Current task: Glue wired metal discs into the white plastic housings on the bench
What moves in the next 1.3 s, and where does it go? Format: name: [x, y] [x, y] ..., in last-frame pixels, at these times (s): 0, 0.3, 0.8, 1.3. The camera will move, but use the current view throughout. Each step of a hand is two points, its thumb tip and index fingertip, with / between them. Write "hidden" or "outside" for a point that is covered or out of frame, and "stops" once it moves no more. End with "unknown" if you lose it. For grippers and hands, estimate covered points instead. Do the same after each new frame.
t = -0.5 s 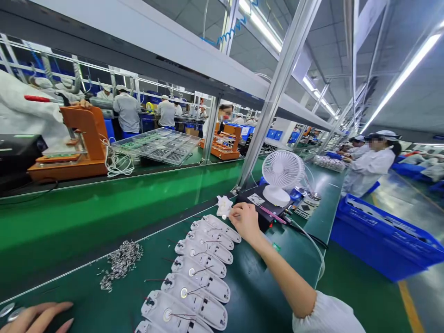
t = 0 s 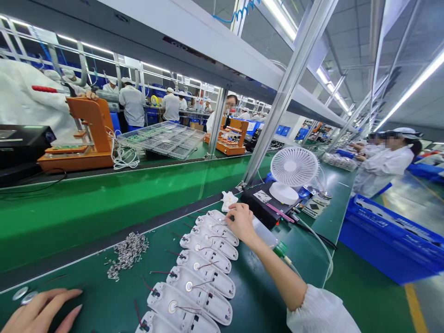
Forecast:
row of white plastic housings with wired discs: [196, 277] [196, 277] [189, 314] [191, 315]
right hand: [225, 216]/[228, 216] [225, 217]/[223, 218] [226, 210]/[224, 214] [239, 242]/[233, 240]

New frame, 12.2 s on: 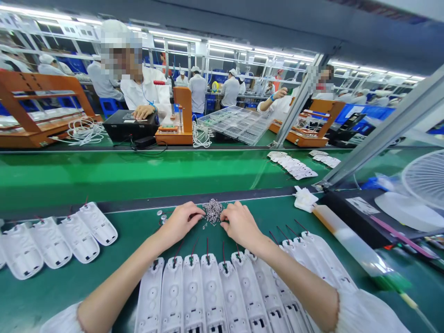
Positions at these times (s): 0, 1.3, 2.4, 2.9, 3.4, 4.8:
left hand: [200, 213]/[205, 215] [198, 207]/[198, 211] [192, 242]/[192, 243] [192, 218]/[190, 217] [234, 276]/[231, 279] [195, 216]/[194, 218]
right hand: [225, 220]/[224, 222] [248, 223]/[244, 228] [260, 258]/[254, 268] unknown

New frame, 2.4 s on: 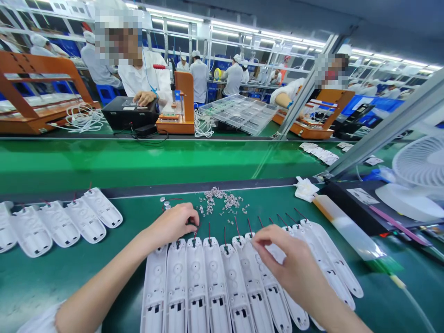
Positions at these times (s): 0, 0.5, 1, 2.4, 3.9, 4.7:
left hand: [194, 227]/[194, 228] [195, 203]/[193, 203] [235, 256]/[232, 258] [197, 203]/[195, 205] [250, 274]/[256, 269] [207, 200]/[205, 199]

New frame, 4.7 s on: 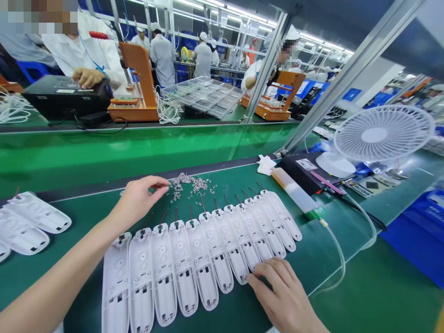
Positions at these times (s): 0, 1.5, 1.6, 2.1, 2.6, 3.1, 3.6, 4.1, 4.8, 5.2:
left hand: [168, 186]/[168, 187] [197, 201]/[199, 205] [197, 200]/[197, 203] [196, 192]/[198, 194] [235, 243]/[242, 249] [214, 226]/[216, 220] [189, 191]/[188, 195] [217, 208]/[217, 212] [237, 262]/[244, 258] [195, 192]/[195, 194]
right hand: [260, 279]/[247, 281] [282, 266]/[271, 267] [281, 271]/[270, 273] [276, 265]/[261, 269] [269, 268]/[258, 261] [265, 259]/[257, 261] [293, 265]/[279, 266] [291, 269]/[273, 262] [260, 265]/[249, 266] [307, 254]/[298, 255]

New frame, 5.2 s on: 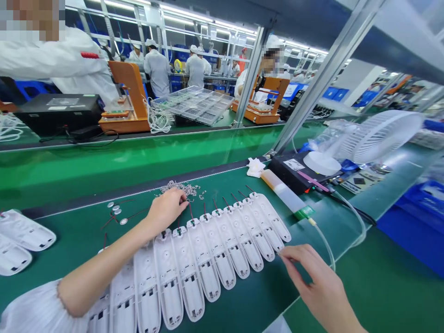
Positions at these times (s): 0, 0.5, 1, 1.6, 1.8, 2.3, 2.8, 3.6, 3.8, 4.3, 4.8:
left hand: [184, 199]/[184, 201] [180, 190]/[183, 188] [216, 211]/[212, 216] [218, 221]/[218, 223] [195, 194]/[197, 197] [202, 194]/[201, 200] [202, 182]/[197, 182] [212, 192]/[214, 191] [209, 190]/[211, 194] [238, 205]/[239, 207] [229, 222]/[232, 214]
right hand: [288, 255]/[281, 257] [286, 254]/[273, 257] [280, 255]/[268, 252] [259, 248]/[249, 250] [287, 248]/[279, 248] [300, 254]/[292, 255] [293, 248]/[282, 248] [293, 246]/[279, 243] [290, 247]/[279, 244] [260, 222]/[252, 221] [265, 239]/[259, 246]

